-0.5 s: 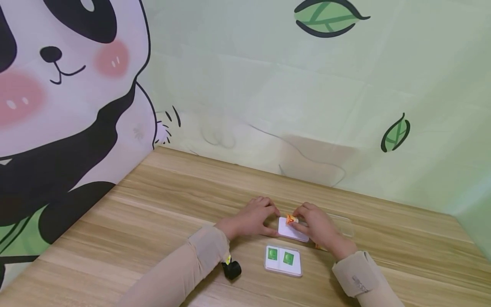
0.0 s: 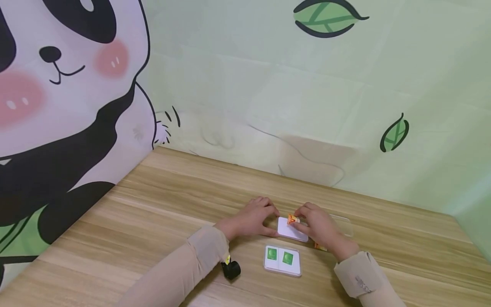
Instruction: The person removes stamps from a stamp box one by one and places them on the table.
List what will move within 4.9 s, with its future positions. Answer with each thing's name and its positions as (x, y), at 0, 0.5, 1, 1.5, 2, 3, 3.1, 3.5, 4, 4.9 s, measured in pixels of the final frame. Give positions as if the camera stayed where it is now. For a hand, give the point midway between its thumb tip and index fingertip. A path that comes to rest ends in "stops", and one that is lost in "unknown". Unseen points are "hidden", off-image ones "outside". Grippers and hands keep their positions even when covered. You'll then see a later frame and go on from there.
orange stamp: (293, 219) (295, 220) (298, 221) (303, 223) (309, 224) (321, 230) (322, 230) (329, 233) (335, 237) (341, 242)
right hand: (286, 215) (288, 216) (291, 217) (295, 218) (301, 220) (312, 226) (313, 226) (318, 228) (323, 232) (329, 237)

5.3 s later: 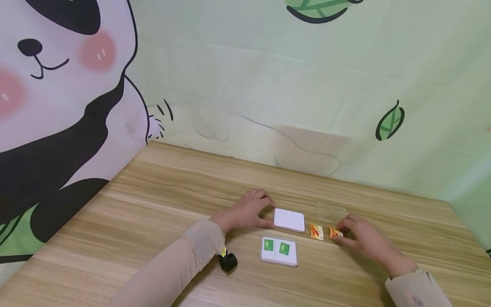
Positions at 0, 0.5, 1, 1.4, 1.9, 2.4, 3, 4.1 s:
right hand: (325, 229) (324, 229) (324, 229) (325, 227) (326, 225) (326, 225) (328, 219) (323, 212)

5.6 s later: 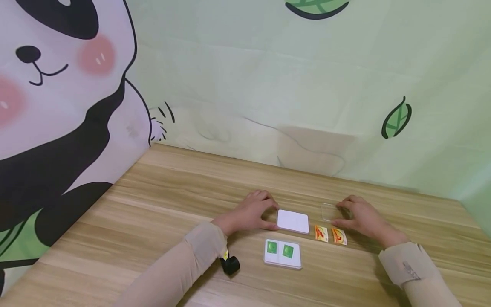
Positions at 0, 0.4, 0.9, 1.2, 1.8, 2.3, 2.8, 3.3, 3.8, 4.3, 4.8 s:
clear plastic box lid: (337, 213) (337, 213) (337, 213) (336, 213) (334, 213) (330, 213) (323, 213) (316, 215) (309, 217) (302, 218) (297, 219)
right hand: (325, 209) (325, 210) (325, 210) (324, 211) (323, 210) (319, 210) (313, 211) (305, 213) (300, 213) (294, 214) (289, 215)

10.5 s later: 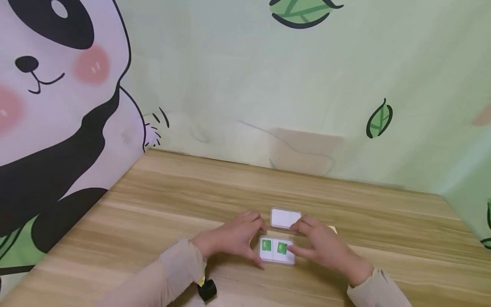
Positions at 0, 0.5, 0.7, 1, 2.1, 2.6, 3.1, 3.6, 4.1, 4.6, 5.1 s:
clear plastic box lid: (277, 250) (277, 248) (277, 249) (277, 248) (278, 247) (279, 246) (280, 243) (286, 238) (296, 230) (308, 226) (318, 221)
right hand: (283, 232) (275, 240) (274, 241) (274, 242) (276, 241) (277, 241) (279, 238) (284, 233) (293, 226) (304, 221) (310, 217)

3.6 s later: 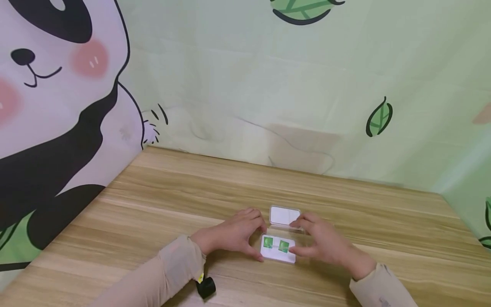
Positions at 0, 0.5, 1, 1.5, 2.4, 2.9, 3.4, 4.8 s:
clear plastic box lid: (285, 236) (295, 229) (307, 224) (317, 219) (336, 215) (344, 215) (348, 216) (349, 217)
right hand: (283, 232) (292, 225) (303, 219) (309, 216) (327, 212) (334, 211) (337, 211) (340, 213)

